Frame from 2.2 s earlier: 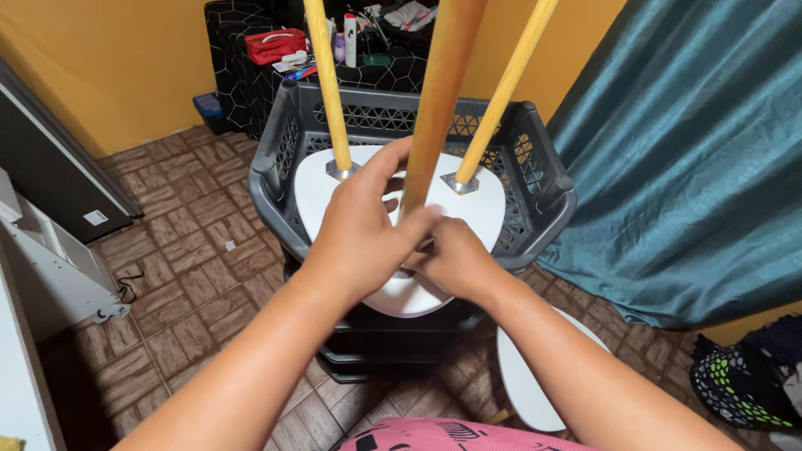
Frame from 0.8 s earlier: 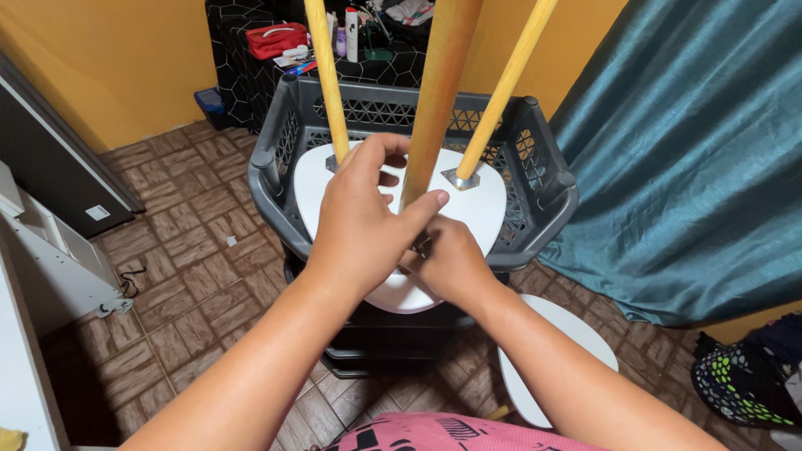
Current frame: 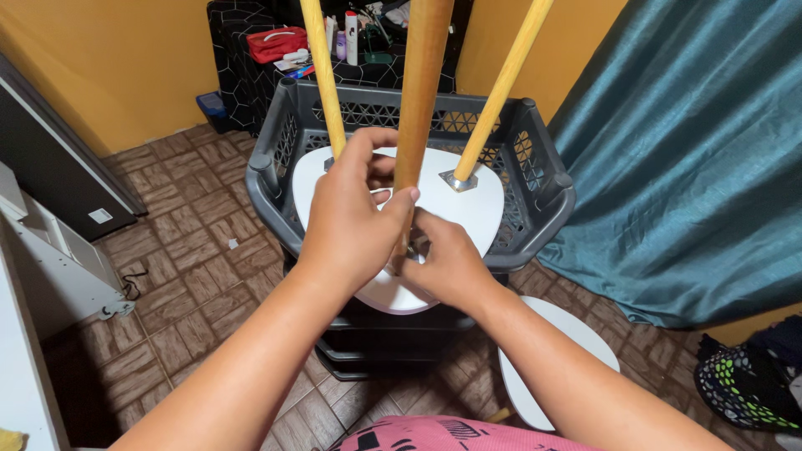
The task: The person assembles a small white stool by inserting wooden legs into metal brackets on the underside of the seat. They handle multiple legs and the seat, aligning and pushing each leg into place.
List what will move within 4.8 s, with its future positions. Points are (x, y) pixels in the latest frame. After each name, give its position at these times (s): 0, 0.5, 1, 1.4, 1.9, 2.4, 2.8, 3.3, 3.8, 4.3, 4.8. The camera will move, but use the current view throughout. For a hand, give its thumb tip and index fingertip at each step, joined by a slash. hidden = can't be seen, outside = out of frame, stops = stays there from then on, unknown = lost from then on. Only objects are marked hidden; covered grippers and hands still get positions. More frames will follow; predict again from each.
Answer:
white three-legged stool: (399, 223) (401, 224) (400, 224) (401, 225) (398, 221) (408, 218) (421, 213) (398, 214) (379, 201) (375, 195) (368, 198)
wooden stool leg: (417, 106) (428, 107) (424, 111) (423, 112) (415, 111) (408, 106) (407, 111) (412, 115) (476, 105) (486, 119) (502, 131)
left hand: (414, 190)/(402, 148) (420, 194)/(412, 170) (423, 200)/(404, 181) (421, 202)/(405, 181) (425, 192)/(403, 177) (422, 190)/(407, 172) (432, 218)/(411, 195) (420, 240)/(405, 222) (372, 221)/(380, 201) (344, 113)/(328, 118) (342, 128)/(326, 123)
right hand: (391, 261)/(399, 231) (395, 258)/(401, 231) (395, 259)/(402, 237) (392, 257)/(403, 240) (391, 254)/(396, 239) (390, 254)/(395, 241) (428, 247)/(416, 218) (474, 144)/(495, 121) (459, 148)/(468, 143) (379, 233)/(389, 205) (407, 294)/(400, 211)

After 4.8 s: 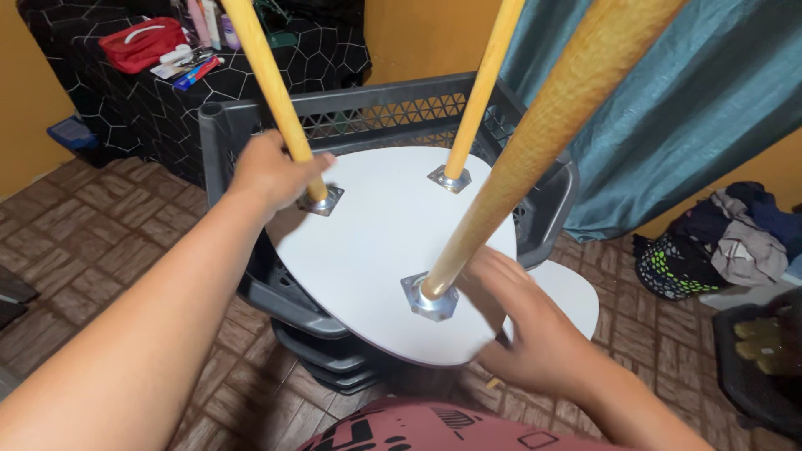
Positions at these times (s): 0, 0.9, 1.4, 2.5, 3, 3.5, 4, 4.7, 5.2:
white three-legged stool: (392, 244) (525, 142) outside (640, 257) (639, 258) (633, 262) (632, 265) (641, 264) (684, 209)
wooden stool leg: (539, 138) (727, 104) hidden hidden hidden hidden hidden hidden hidden
left hand: (325, 163)/(300, 158) (391, 56)/(374, 52) (762, 139)/(762, 125) (637, 332)/(616, 324) (598, 305)/(596, 315) (581, 296)/(574, 294) (583, 291)/(574, 291) (589, 295)/(574, 273) (591, 280)/(589, 264)
right hand: (486, 350)/(451, 258) (632, 229)/(644, 216) outside (710, 264)/(686, 257) (706, 254)/(680, 248) (707, 249)/(677, 249) (713, 261)/(678, 258) (694, 281)/(667, 274) (779, 229)/(761, 205)

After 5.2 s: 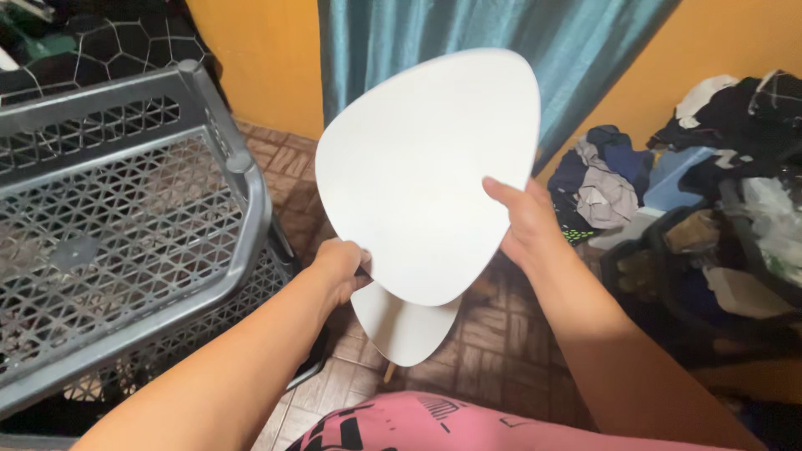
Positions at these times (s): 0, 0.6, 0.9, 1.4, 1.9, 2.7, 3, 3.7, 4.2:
white three-legged stool: (429, 173) (254, 113) (10, 166) outside outside (6, 262) (14, 257) (60, 253) (106, 256)
left hand: (367, 256)/(372, 239) outside/(145, 26) outside outside outside outside outside (220, 188)/(185, 140) (229, 197)/(229, 173)
right hand: (487, 183)/(481, 161) (357, 181)/(279, 117) (169, 234)/outside (87, 330)/outside (93, 350)/outside (136, 333)/(48, 295) (143, 320)/(107, 295) (187, 93)/(242, 77) (181, 119)/(220, 116)

